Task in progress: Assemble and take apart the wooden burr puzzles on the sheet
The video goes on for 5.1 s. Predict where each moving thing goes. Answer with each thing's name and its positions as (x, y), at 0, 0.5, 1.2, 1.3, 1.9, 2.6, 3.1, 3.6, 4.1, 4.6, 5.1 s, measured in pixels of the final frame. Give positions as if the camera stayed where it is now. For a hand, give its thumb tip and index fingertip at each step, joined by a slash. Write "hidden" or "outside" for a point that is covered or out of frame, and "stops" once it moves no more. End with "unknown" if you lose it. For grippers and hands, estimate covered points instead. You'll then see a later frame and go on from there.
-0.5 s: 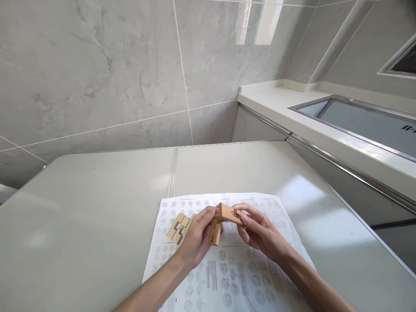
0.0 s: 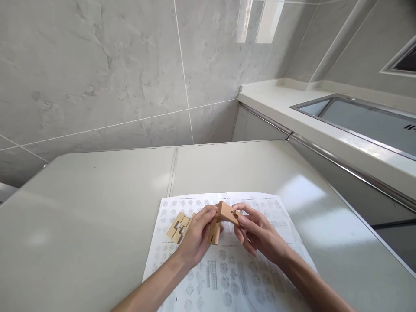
brown notched wooden slat marked 1: (215, 231) (216, 232) (217, 232) (217, 233) (219, 236) (226, 216) (233, 207) (230, 207) (235, 202) (271, 187) (273, 189)
brown notched wooden slat marked 2: (216, 216) (218, 215) (225, 215) (225, 216) (224, 229) (229, 213) (233, 204) (232, 203) (228, 203) (269, 191) (271, 190)
brown slotted wooden slat marked 3: (230, 214) (230, 213) (224, 216) (223, 217) (221, 226) (227, 211) (234, 202) (230, 201) (233, 201) (273, 191) (274, 189)
left hand: (217, 208)/(220, 218) (217, 209)/(219, 219) (217, 209)/(224, 217) (218, 209)/(226, 220) (204, 202)/(227, 201) (207, 204)/(222, 200) (226, 214)/(234, 224) (222, 213)/(225, 231) (217, 205)/(224, 225) (220, 209)/(222, 224) (224, 213)/(222, 227)
right hand: (236, 216)/(229, 215) (237, 215)/(231, 214) (234, 218)/(226, 214) (232, 219)/(225, 215) (228, 223)/(226, 220) (233, 212)/(231, 219) (239, 206)/(236, 211) (234, 211)/(238, 224) (236, 210)/(236, 226) (265, 189)/(261, 196) (227, 216)/(229, 224)

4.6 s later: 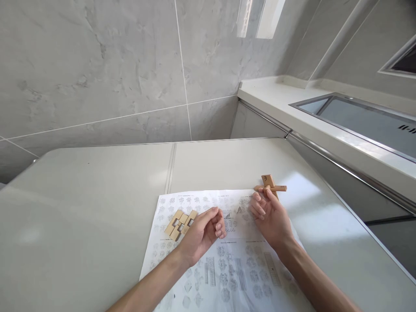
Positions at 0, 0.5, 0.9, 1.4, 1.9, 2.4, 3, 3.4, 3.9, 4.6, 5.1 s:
pale notched wooden block: (174, 223) (174, 223) (174, 223) (176, 226) (179, 228) (188, 225) (200, 220) (207, 222) (212, 228) stops
pale notched wooden block: (190, 222) (190, 222) (190, 222) (188, 229) (189, 223) (211, 223) (217, 222) (222, 219) (226, 201) (214, 225) (212, 225)
pale notched wooden block marked 2: (179, 227) (179, 227) (179, 227) (182, 227) (185, 228) (207, 226) (212, 223) stops
left hand: (220, 207)/(221, 221) (223, 210)/(221, 225) (228, 216)/(224, 230) (205, 237)/(207, 221) (194, 238)/(200, 211) (223, 232)/(221, 207) (204, 237)/(202, 212) (212, 242)/(208, 212) (219, 251)/(213, 216) stops
right hand: (265, 186)/(260, 193) (226, 213)/(228, 221) (225, 217)/(226, 224) (226, 219)/(227, 226) (226, 219)/(228, 226) (225, 217)/(228, 225) (217, 236)/(219, 232) (222, 231)/(222, 229) (231, 209)/(225, 206) (221, 231)/(223, 227) (219, 232)/(221, 228)

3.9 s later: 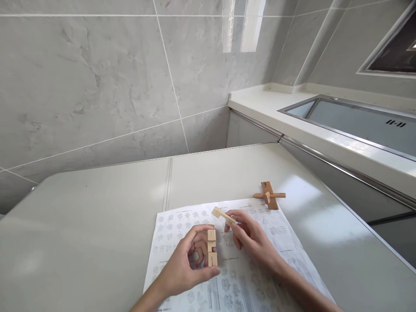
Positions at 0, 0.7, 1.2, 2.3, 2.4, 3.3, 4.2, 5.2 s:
pale notched wooden block: (212, 248) (211, 244) (212, 245) (212, 248) (212, 249) (201, 235) (202, 234) (205, 241)
pale notched wooden block: (224, 217) (214, 244) (212, 244) (212, 241) (212, 242) (200, 227) (202, 226) (204, 232)
pale notched wooden block marked 2: (212, 241) (212, 241) (212, 241) (212, 241) (212, 241) (212, 241) (215, 238) (220, 249)
left hand: (222, 271)/(214, 232) (220, 267)/(213, 230) (222, 268)/(214, 230) (222, 272)/(213, 233) (222, 273)/(213, 233) (210, 246)/(201, 220) (211, 246)/(200, 219) (214, 257)/(204, 224)
right hand: (230, 224)/(225, 221) (222, 249)/(224, 244) (220, 250)/(222, 245) (221, 249)/(222, 244) (220, 249)/(222, 244) (220, 243)/(220, 239) (219, 245)/(220, 241) (226, 259)/(210, 232)

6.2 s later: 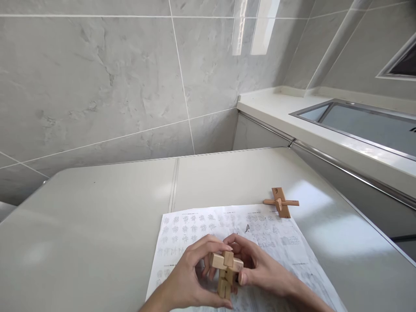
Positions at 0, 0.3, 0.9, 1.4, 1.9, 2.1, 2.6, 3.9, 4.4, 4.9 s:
pale notched wooden block: (226, 275) (227, 274) (221, 262) (229, 229) (254, 203) stops
pale notched wooden block: (227, 263) (228, 263) (220, 254) (229, 225) (256, 201) stops
pale notched wooden block marked 2: (235, 276) (232, 274) (218, 261) (230, 231) (254, 206) stops
left hand: outside/(233, 253) (236, 311)/(231, 253) (230, 299)/(222, 245) (223, 268)/(211, 223) (191, 230)/(175, 247) (178, 225)/(163, 243) (176, 225)/(161, 242) (175, 230)/(159, 243) (172, 224)/(161, 242) (172, 231)/(159, 243)
right hand: (240, 283)/(224, 258) (236, 275)/(223, 250) (227, 253)/(235, 272) (239, 224)/(234, 249) (256, 203)/(251, 213) (254, 203)/(250, 213) (238, 234)/(258, 242) unknown

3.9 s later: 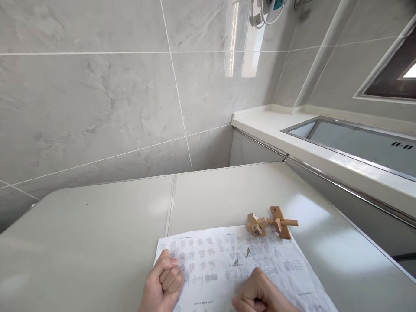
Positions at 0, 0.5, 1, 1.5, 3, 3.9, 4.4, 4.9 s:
brown notched wooden slat marked 1: (280, 223) (280, 223) (280, 223) (280, 223) (280, 223) (292, 239) (240, 284) outside
brown notched wooden slat marked 2: (278, 224) (278, 224) (278, 224) (278, 224) (278, 224) (289, 239) (241, 289) outside
brown slotted wooden slat marked 3: (281, 223) (281, 223) (281, 223) (281, 223) (281, 223) (286, 235) (234, 279) outside
left hand: (174, 260)/(157, 274) (171, 253)/(158, 274) (171, 261)/(156, 275) (172, 266)/(158, 277) (174, 267)/(161, 276) (179, 268)/(163, 276) (188, 268)/(173, 279) (187, 305)/(226, 292)

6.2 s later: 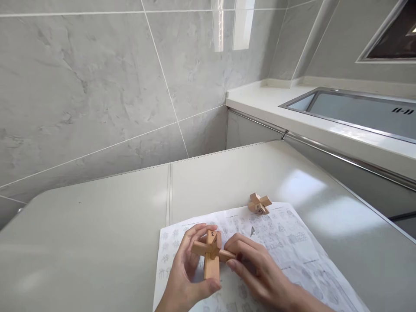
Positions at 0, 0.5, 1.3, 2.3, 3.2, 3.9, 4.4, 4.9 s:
brown notched wooden slat marked 1: (215, 251) (218, 253) (225, 255) (229, 266) (233, 279) (233, 275) (228, 263) (225, 259)
brown notched wooden slat marked 2: (214, 246) (216, 256) (222, 260) (223, 276) (195, 233) (192, 233) (188, 225) (188, 225)
brown slotted wooden slat marked 3: (213, 257) (218, 256) (221, 259) (224, 275) (230, 290) (231, 286) (224, 270) (220, 268)
left hand: (217, 288)/(205, 227) (230, 278)/(209, 233) (235, 290)/(208, 233) (217, 280)/(208, 233) (196, 237)/(183, 221) (195, 238)/(189, 218) (231, 297)/(205, 234) (228, 287)/(208, 238)
right hand: (230, 260)/(231, 269) (234, 250)/(241, 266) (235, 248)/(252, 267) (236, 259)/(255, 279) (236, 267)/(255, 280) (236, 263)/(255, 278) (236, 247)/(250, 270) (232, 251)/(247, 273)

